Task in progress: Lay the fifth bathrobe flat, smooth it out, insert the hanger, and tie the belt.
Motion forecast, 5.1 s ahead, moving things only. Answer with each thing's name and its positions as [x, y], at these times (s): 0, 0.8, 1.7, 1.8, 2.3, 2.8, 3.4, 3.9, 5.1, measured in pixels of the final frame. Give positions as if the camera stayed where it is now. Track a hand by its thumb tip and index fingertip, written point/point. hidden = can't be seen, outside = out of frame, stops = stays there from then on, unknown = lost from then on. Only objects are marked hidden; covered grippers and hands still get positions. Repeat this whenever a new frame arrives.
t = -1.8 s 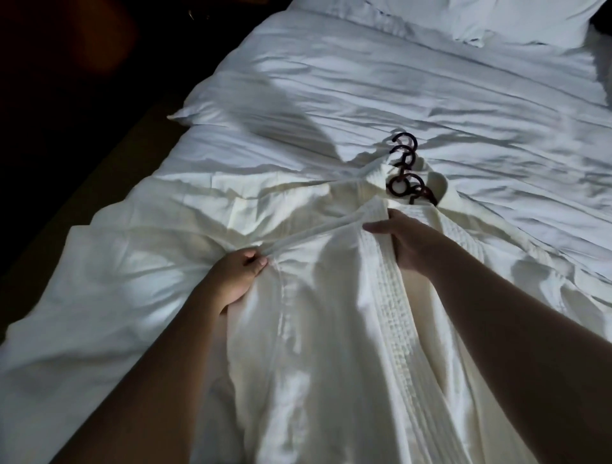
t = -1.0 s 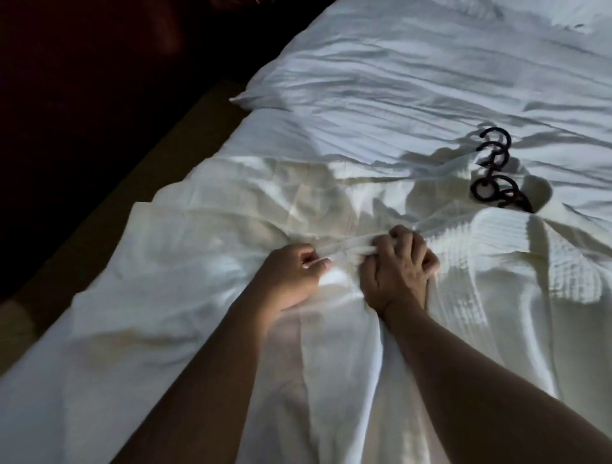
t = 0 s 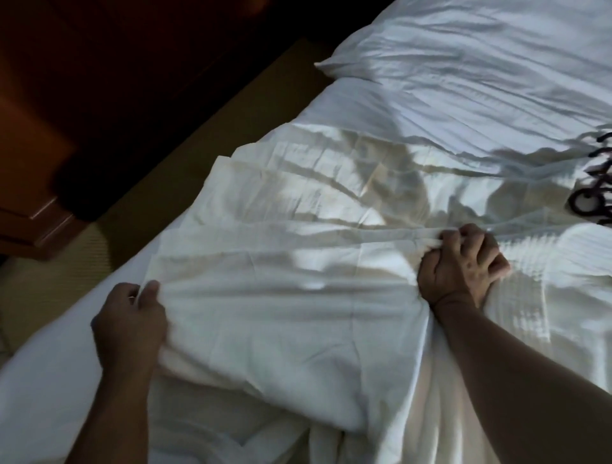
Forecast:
white bathrobe: [459, 383] [467, 432] outside outside outside outside outside outside outside
left hand: [154, 283]/[147, 296] [169, 308]/[161, 317] outside outside outside outside outside outside outside
right hand: [434, 255]/[446, 244] [432, 253]/[444, 243] outside outside unknown

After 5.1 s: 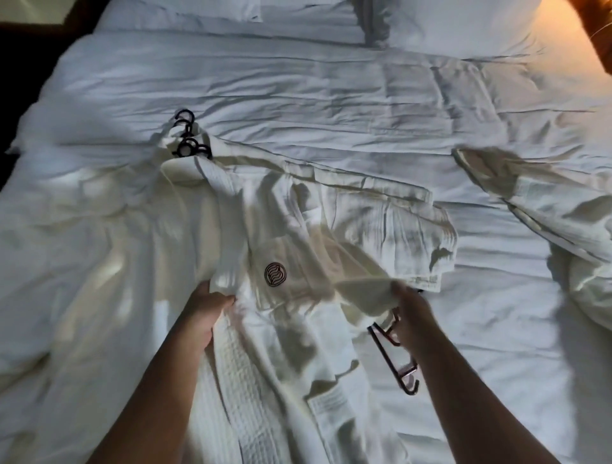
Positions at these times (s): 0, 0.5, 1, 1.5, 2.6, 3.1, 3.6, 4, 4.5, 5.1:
white bathrobe: [239, 349] [245, 317] [255, 304] [232, 298] [238, 275] [246, 275] [247, 287] [244, 294] [243, 286] [243, 284]
left hand: [232, 299]/[230, 280] [290, 256]/[276, 225] [299, 261]/[283, 220] [300, 261]/[284, 220] [209, 213]/[209, 222] [229, 166]/[229, 167] [226, 220]/[226, 213] [218, 234]/[213, 231] [223, 230]/[223, 222] [225, 170]/[227, 166]
right hand: [401, 277]/[395, 283] [461, 267]/[453, 253] [473, 240]/[477, 234] [387, 254]/[393, 226] [329, 213]/[335, 192] [327, 214]/[333, 193] [324, 214]/[333, 192] [328, 213]/[333, 190] stops

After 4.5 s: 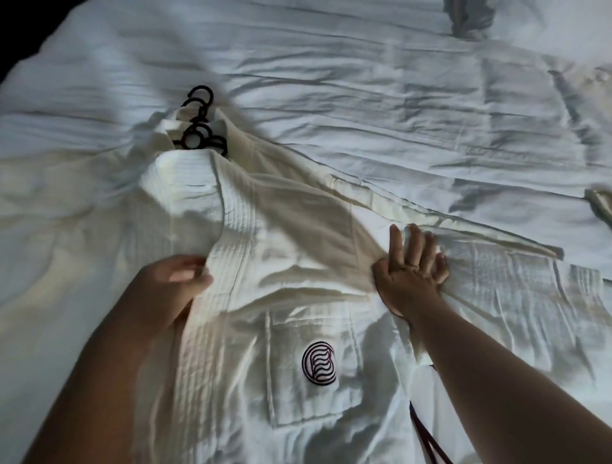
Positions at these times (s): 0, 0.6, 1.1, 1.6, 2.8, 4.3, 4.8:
white bathrobe: [234, 373] [238, 360] [224, 395] [224, 394] [204, 454] [219, 443] outside
left hand: [218, 275]/[219, 262] [239, 177]/[244, 172] [213, 357]/[216, 361] [206, 334]/[208, 354] outside outside unknown
right hand: [383, 260]/[395, 227] [384, 260]/[395, 226] [384, 259]/[395, 226] [402, 394]/[392, 357] outside outside unknown

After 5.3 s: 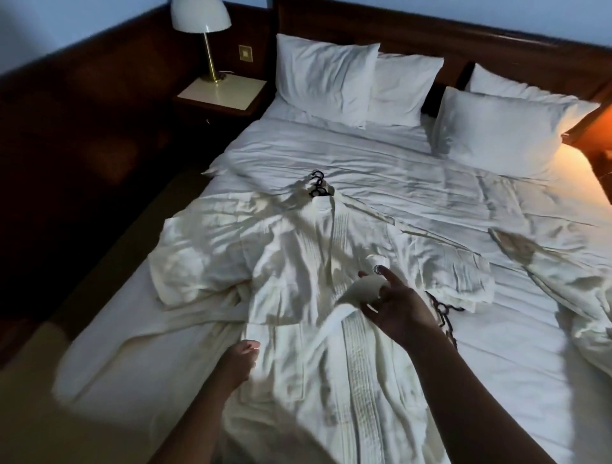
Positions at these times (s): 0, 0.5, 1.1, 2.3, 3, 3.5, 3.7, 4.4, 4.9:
white bathrobe belt: [359, 292] [324, 282] [230, 298] [317, 283] [345, 296] [348, 317] [352, 237] [424, 288] [343, 319]
left hand: [257, 354]/[258, 353] [223, 327]/[223, 325] [221, 296]/[226, 298] [273, 248]/[278, 244] [341, 280]/[347, 274] [357, 284]/[363, 277] [367, 260]/[379, 252] [457, 298]/[447, 296] [344, 289]/[317, 311]
right hand: [373, 296]/[375, 267] [345, 329]/[344, 318] [357, 318]/[355, 291] [365, 302]/[357, 291] [388, 345]/[367, 336] [390, 349]/[371, 330] [414, 316]/[396, 287] [347, 328]/[344, 339] [365, 336]/[354, 337]

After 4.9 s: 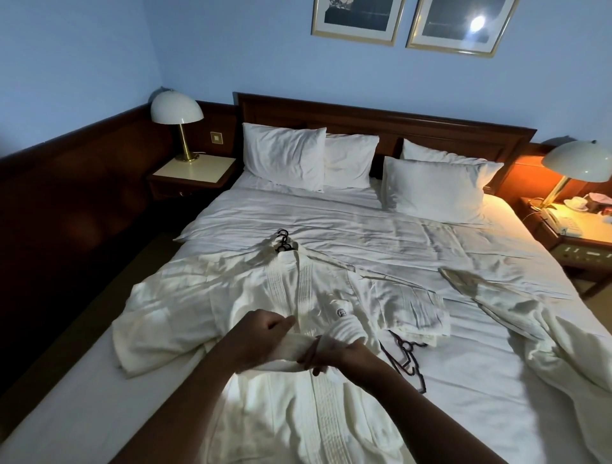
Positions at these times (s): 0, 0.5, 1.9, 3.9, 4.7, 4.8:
white bathrobe belt: [298, 351] [313, 347] [315, 355] [299, 358] [310, 330] [307, 328]
left hand: [293, 318]/[269, 339] [300, 367]/[278, 382] [297, 348]/[293, 364] [209, 343]/[207, 336] [291, 302]/[301, 302] [297, 296]/[307, 296]
right hand: [312, 358]/[306, 362] [312, 324]/[312, 334] [308, 387]/[304, 370] [388, 368]/[391, 369] [339, 302]/[330, 287] [325, 310]/[319, 286]

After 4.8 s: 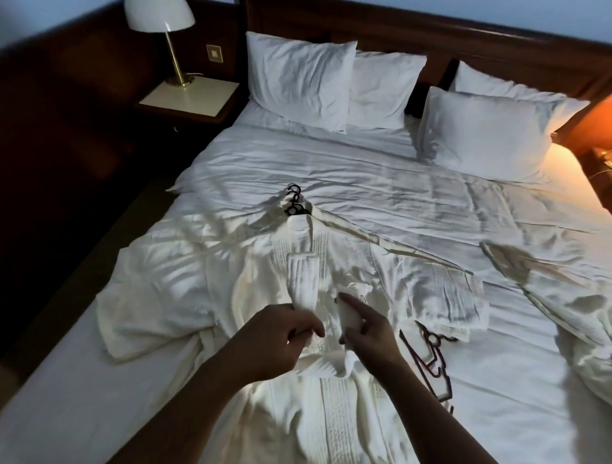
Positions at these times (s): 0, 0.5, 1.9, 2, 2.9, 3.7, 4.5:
white bathrobe: [311, 344] [311, 344] [311, 344] [311, 344] [311, 344] [314, 394] [319, 425]
white bathrobe belt: [320, 362] [330, 345] [322, 338] [322, 335] [319, 357] [311, 353] [311, 353]
left hand: [309, 331]/[324, 333] [312, 355]/[341, 304] [316, 336]/[318, 292] [314, 325]/[323, 315] [252, 350]/[245, 330] outside outside
right hand: [347, 334]/[339, 299] [326, 329]/[319, 326] [326, 356]/[315, 322] [326, 349]/[312, 324] [411, 397]/[415, 374] outside outside

